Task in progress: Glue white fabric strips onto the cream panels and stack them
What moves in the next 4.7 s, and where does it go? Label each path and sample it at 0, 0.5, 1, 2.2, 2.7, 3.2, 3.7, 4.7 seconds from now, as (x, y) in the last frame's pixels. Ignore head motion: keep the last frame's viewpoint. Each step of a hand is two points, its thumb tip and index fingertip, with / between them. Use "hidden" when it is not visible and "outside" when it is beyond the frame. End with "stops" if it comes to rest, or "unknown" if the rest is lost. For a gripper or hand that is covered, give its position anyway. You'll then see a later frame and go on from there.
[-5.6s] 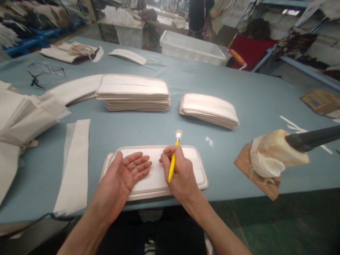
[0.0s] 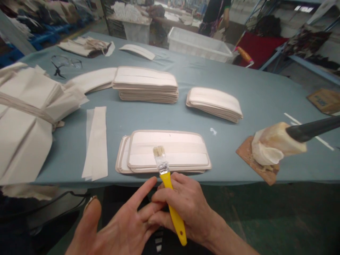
yellow-handled glue brush: (169, 191) (197, 188) (203, 156) (206, 162) (204, 168) (201, 169) (207, 155) (204, 148)
right hand: (147, 216)/(156, 206) (182, 189)/(181, 194) (192, 156)/(190, 152) (196, 158)/(191, 154) (193, 163)/(188, 159) (189, 164)/(185, 160) (195, 155)/(192, 149) (193, 149)/(193, 145)

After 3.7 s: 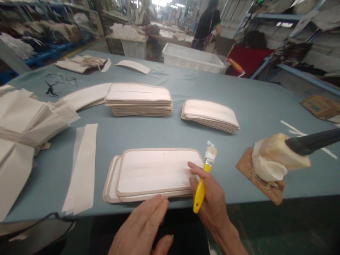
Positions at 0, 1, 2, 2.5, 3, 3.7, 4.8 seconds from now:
yellow-handled glue brush: (205, 178) (203, 168) (203, 165) (176, 149) (183, 152) (218, 156) (208, 188)
right hand: (192, 178)/(189, 171) (191, 169)/(190, 163) (187, 166)/(189, 160) (165, 155)/(167, 148) (167, 161)/(173, 150) (196, 161)/(201, 153) (196, 186)/(195, 189)

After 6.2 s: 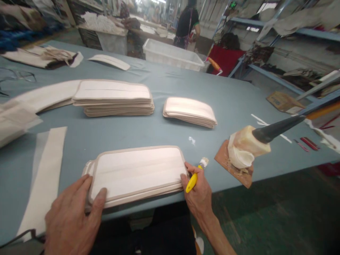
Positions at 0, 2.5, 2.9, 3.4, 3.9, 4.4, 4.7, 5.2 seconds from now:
yellow-handled glue brush: (197, 175) (211, 88) (220, 85) (200, 158) (199, 163) (196, 163) (158, 172) (111, 171)
cream panel with white strip: (140, 172) (189, 107) (191, 110) stops
right hand: (184, 174)/(188, 170) (201, 86)/(204, 85) (207, 86)/(210, 90) (193, 153)/(188, 154) (198, 161)/(195, 158) (195, 159)/(188, 154) (157, 159)/(155, 171) (101, 162)/(106, 173)

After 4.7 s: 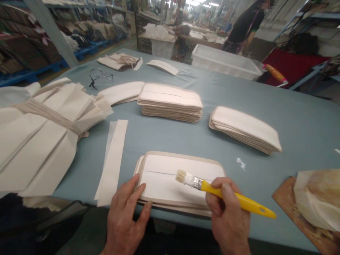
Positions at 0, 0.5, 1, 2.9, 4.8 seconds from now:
yellow-handled glue brush: (220, 193) (171, 173) (174, 171) (267, 183) (233, 182)
left hand: (144, 198)/(144, 185) (148, 197)/(146, 185) (147, 192)/(146, 185) (143, 193)/(143, 181) (147, 166)/(138, 160)
right hand: (225, 179)/(211, 188) (165, 162)/(163, 173) (168, 162)/(167, 173) (264, 172)/(256, 181) (217, 182)/(220, 175)

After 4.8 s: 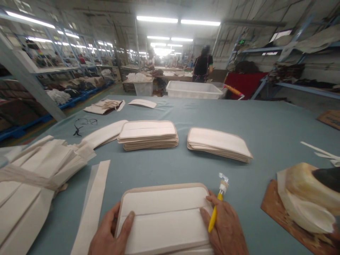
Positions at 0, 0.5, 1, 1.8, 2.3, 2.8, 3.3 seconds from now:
yellow-handled glue brush: (218, 205) (221, 201) (235, 204) (225, 206) (212, 228) (155, 225) (152, 222)
cream panel with center seam: (166, 216) (166, 219) (169, 221) (167, 224) stops
right hand: (203, 209)/(206, 199) (205, 201)/(210, 193) (213, 203)/(223, 197) (206, 203)/(214, 200) (220, 227)/(208, 213) (151, 208)/(152, 230) (149, 208)/(151, 223)

